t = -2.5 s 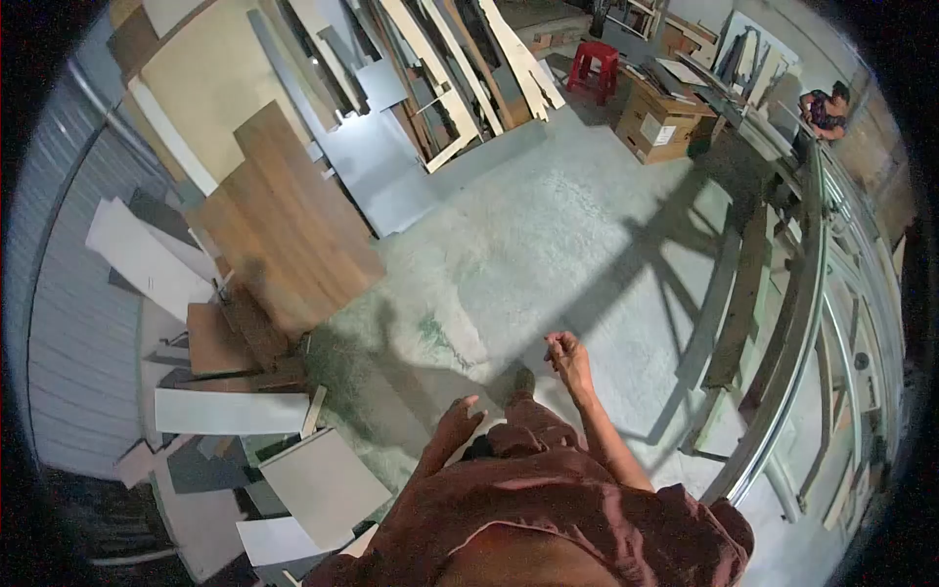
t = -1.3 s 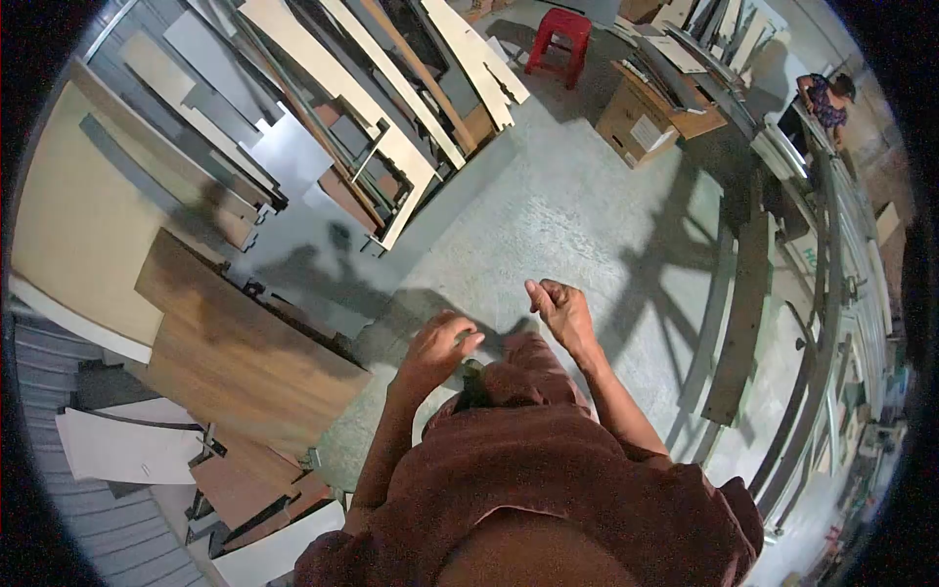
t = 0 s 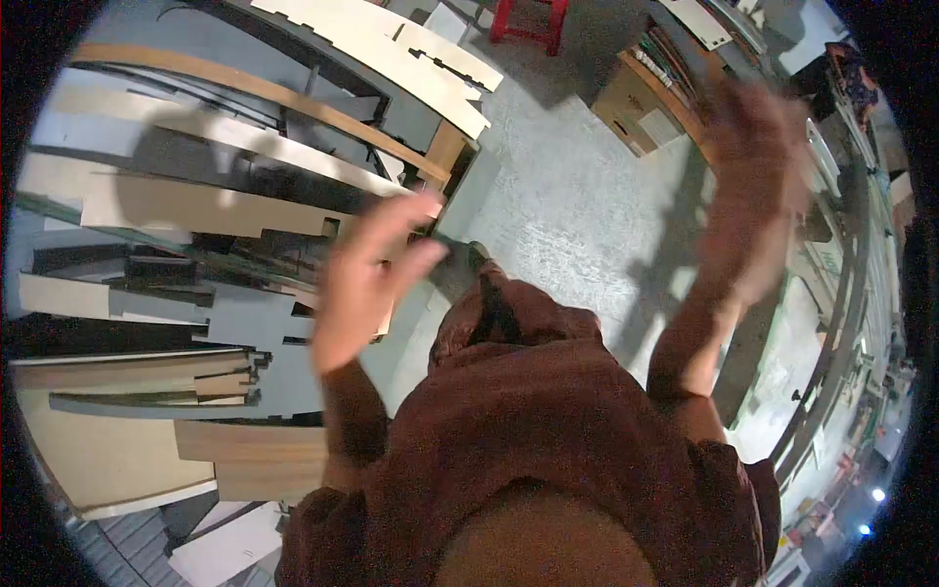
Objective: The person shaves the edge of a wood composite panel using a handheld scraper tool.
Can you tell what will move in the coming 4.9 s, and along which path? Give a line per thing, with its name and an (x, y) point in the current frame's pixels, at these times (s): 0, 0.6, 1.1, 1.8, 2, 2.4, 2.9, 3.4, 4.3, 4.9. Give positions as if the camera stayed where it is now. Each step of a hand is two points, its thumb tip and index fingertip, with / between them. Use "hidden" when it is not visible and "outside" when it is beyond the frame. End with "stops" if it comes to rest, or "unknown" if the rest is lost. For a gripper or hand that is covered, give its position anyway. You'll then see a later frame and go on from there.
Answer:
long metal scraper with wrapped handle: hidden (661, 58) (661, 58) (661, 80) (661, 75) (647, 80) (624, 103) outside outside outside
notched cream panel with green edges: (374, 59) (374, 59) (374, 59) (374, 59) (374, 59) (374, 59) (374, 59) (374, 59) (357, 57) (445, 18)

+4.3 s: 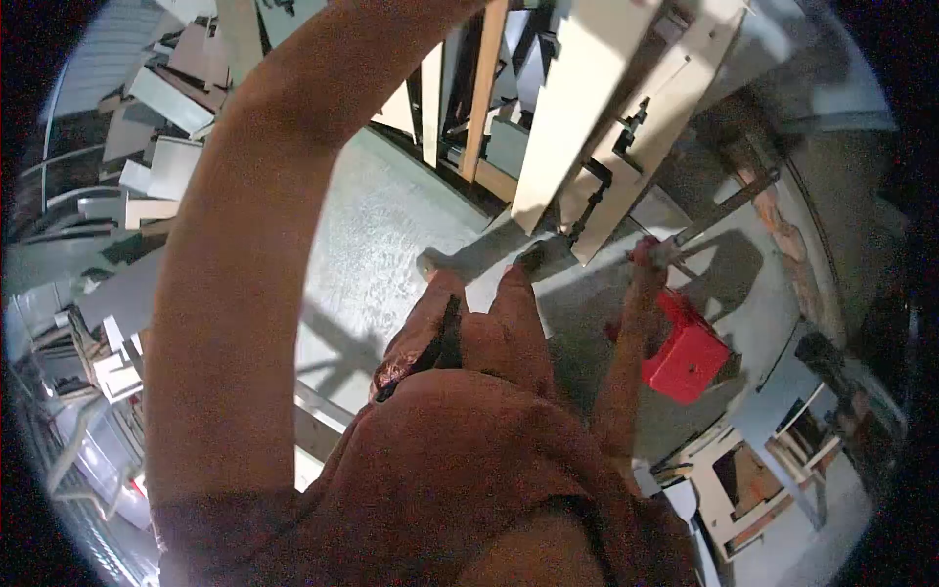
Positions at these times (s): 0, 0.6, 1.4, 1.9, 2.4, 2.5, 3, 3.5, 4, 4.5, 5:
long metal scraper with wrapped handle: (707, 222) (489, 232) (220, 277) (190, 315) (228, 301) (233, 283) (254, 276) (319, 215) (298, 222) (229, 349) (231, 376)
notched cream panel with green edges: (577, 103) (535, 234) (223, 293) (257, 311) (281, 325) (279, 330) (297, 357) (336, 336) (308, 363) (312, 346) (324, 344)
left hand: (636, 3)/outside (289, 344)/(280, 323) (132, 371)/(140, 375) (165, 361)/(172, 367) (181, 369)/(183, 375) (176, 369)/(181, 376) (202, 414)/(200, 421) (215, 421)/(215, 431) (207, 423)/(216, 429) (214, 425)/(222, 418) (233, 436)/(243, 433)
right hand: (638, 244)/(643, 242) (418, 296)/(423, 282) (244, 320)/(245, 293) (196, 323)/(184, 312) (245, 280)/(227, 283) (252, 268)/(235, 272) (271, 254)/(257, 261) (324, 210)/(323, 207) (312, 224)/(312, 215) (234, 330)/(230, 331) (239, 348)/(226, 355)

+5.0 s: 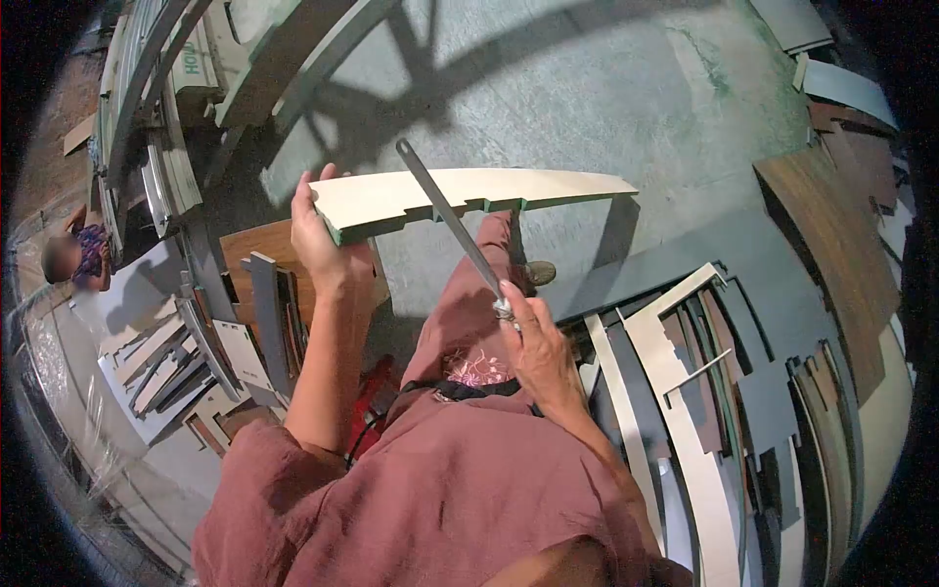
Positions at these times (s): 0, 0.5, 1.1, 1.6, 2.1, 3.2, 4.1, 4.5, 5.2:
long metal scraper with wrapped handle: (458, 232) (418, 162) (389, 262) (463, 261) (486, 256) (516, 238) (566, 220) (596, 205) (641, 164)
notched cream panel with green edges: (462, 194) (448, 207) (460, 247) (475, 261) (494, 265) (490, 254) (500, 249) (520, 219) (497, 136)
left hand: (302, 186)/(314, 169) (302, 217)/(320, 200) (397, 282)/(377, 256) (412, 304)/(396, 275) (431, 306)/(419, 278) (417, 295)/(408, 268) (420, 290)/(411, 262) (402, 253)/(395, 226) (278, 105)/(260, 102)
right hand: (504, 322)/(506, 282) (449, 252)/(449, 203) (471, 359)/(453, 315) (512, 358)/(510, 316) (537, 355)/(539, 320) (554, 325)/(555, 290) (587, 294)/(591, 264) (605, 265)/(610, 239) (649, 197)/(649, 184)

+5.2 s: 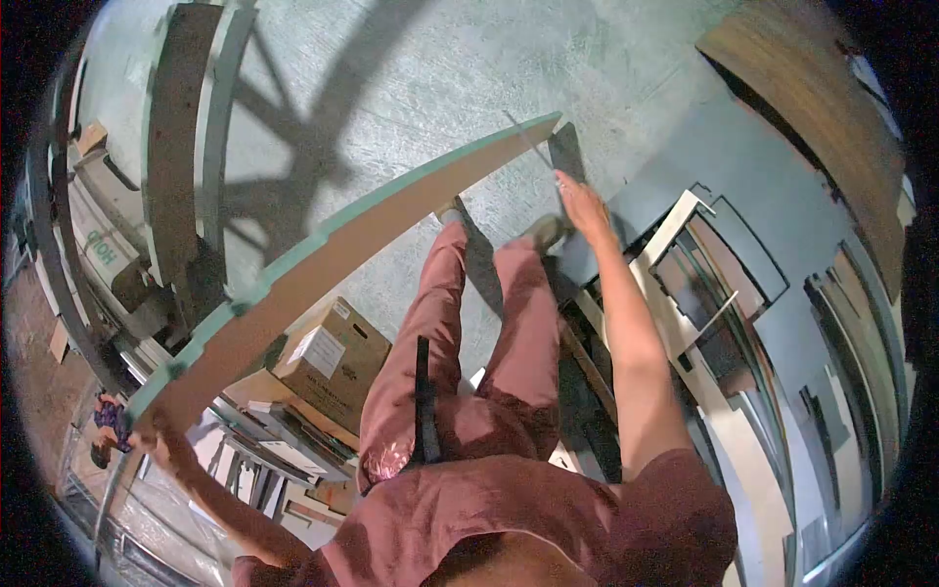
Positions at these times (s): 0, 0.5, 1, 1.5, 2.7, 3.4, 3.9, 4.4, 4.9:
long metal scraper with wrapped handle: (538, 153) (569, 144) (572, 152) (611, 150) (553, 500) (597, 483) (615, 500) (649, 488) (630, 522)
notched cream panel with green edges: (345, 242) (397, 221) (407, 213) (397, 206) (609, 445) (729, 332) (853, 278) (854, 249) (815, 258)
left hand: (158, 417)/(149, 402) (158, 427)/(147, 428) (155, 465)/(143, 467) (143, 463)/(132, 449) outside (782, 570)/(794, 557) unknown
right hand: (564, 192)/(560, 172) (579, 156)/(580, 145) (573, 151)/(572, 151) (618, 174)/(620, 168) (534, 503)/(545, 490) (592, 484)/(595, 474) (581, 507)/(579, 496) (655, 487)/(650, 484) (639, 512)/(624, 511)

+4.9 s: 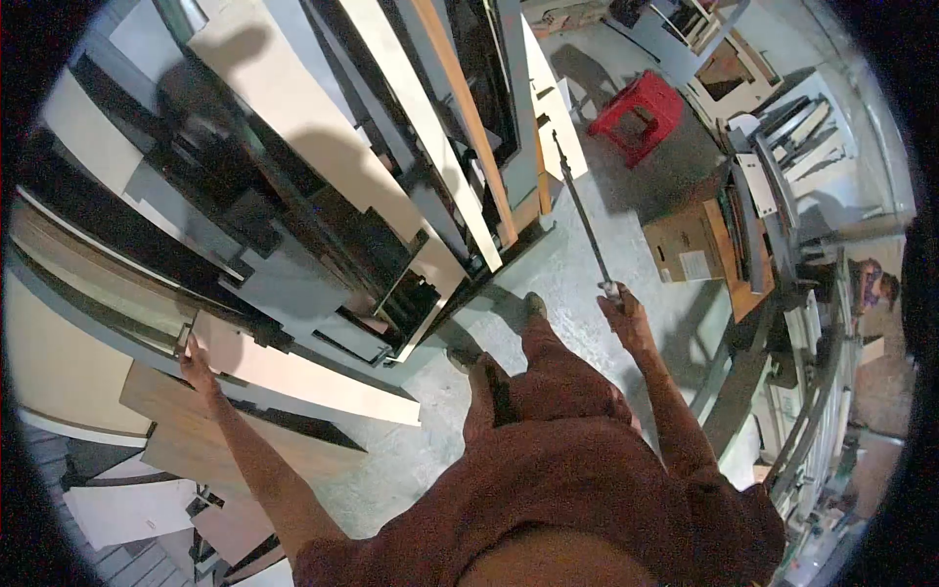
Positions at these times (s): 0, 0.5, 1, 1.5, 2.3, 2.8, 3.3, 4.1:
long metal scraper with wrapped handle: (587, 227) (612, 273) (626, 285) (630, 339) (641, 245) (636, 259) (597, 409) (609, 490)
notched cream panel with green edges: (301, 376) (301, 369) (303, 368) (328, 376) stops
long cream panel with cutout and thin prongs: (323, 139) (323, 139) (323, 139) (323, 139) (347, 167) (379, 158) (432, 185) (636, 380)
left hand: (187, 345)/(186, 339) (186, 318)/(186, 310) (206, 316)/(202, 320) (414, 288)/(408, 283) (299, 91)/(285, 120) (321, 93)/(303, 108) (439, 182)/(357, 156) (727, 488)/(711, 426)
right hand: (600, 304)/(606, 291) (615, 325)/(620, 314) (628, 324)/(618, 319) (620, 358)/(616, 367) (644, 261)/(647, 263) (638, 274)/(643, 280) (587, 429)/(586, 428) (599, 503)/(596, 505)

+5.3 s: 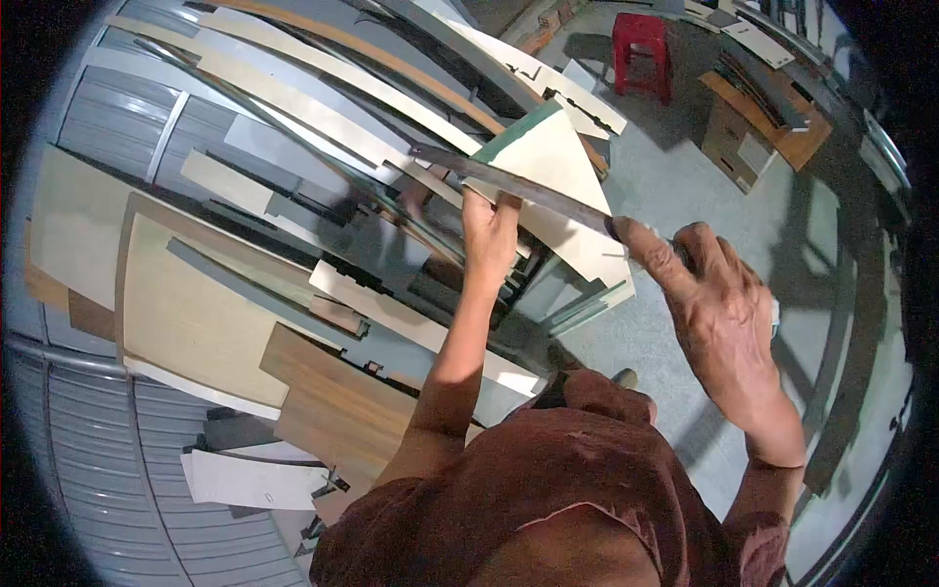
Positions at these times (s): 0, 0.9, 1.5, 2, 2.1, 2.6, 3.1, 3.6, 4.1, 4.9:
long metal scraper with wrapped handle: (550, 198) (738, 225) (614, 239) (626, 264) (631, 269) (649, 300) (688, 319) (650, 209) (640, 220) (652, 212)
long cream panel with cutout and thin prongs: (558, 183) (580, 191) (569, 212) (536, 215) (536, 223) (527, 274) (554, 142) (605, 112) (582, 114) (578, 131)
left hand: (521, 180)/(509, 167) (559, 177)/(542, 155) (480, 138)/(480, 116) (418, 104)/(400, 99) (436, 99)/(408, 92) (477, 79)/(456, 62) (473, 34)/(465, 21) (587, 8)/outside outside (524, 40)/(503, 44)
right hand: (691, 287)/(638, 226) (744, 261)/(740, 215) (635, 304)/(639, 277) (633, 301)/(638, 285) (636, 305)/(640, 290) (654, 314)/(653, 314) (689, 342)/(693, 338) (648, 281)/(656, 263) (637, 304)/(644, 287) (655, 282)/(662, 262)

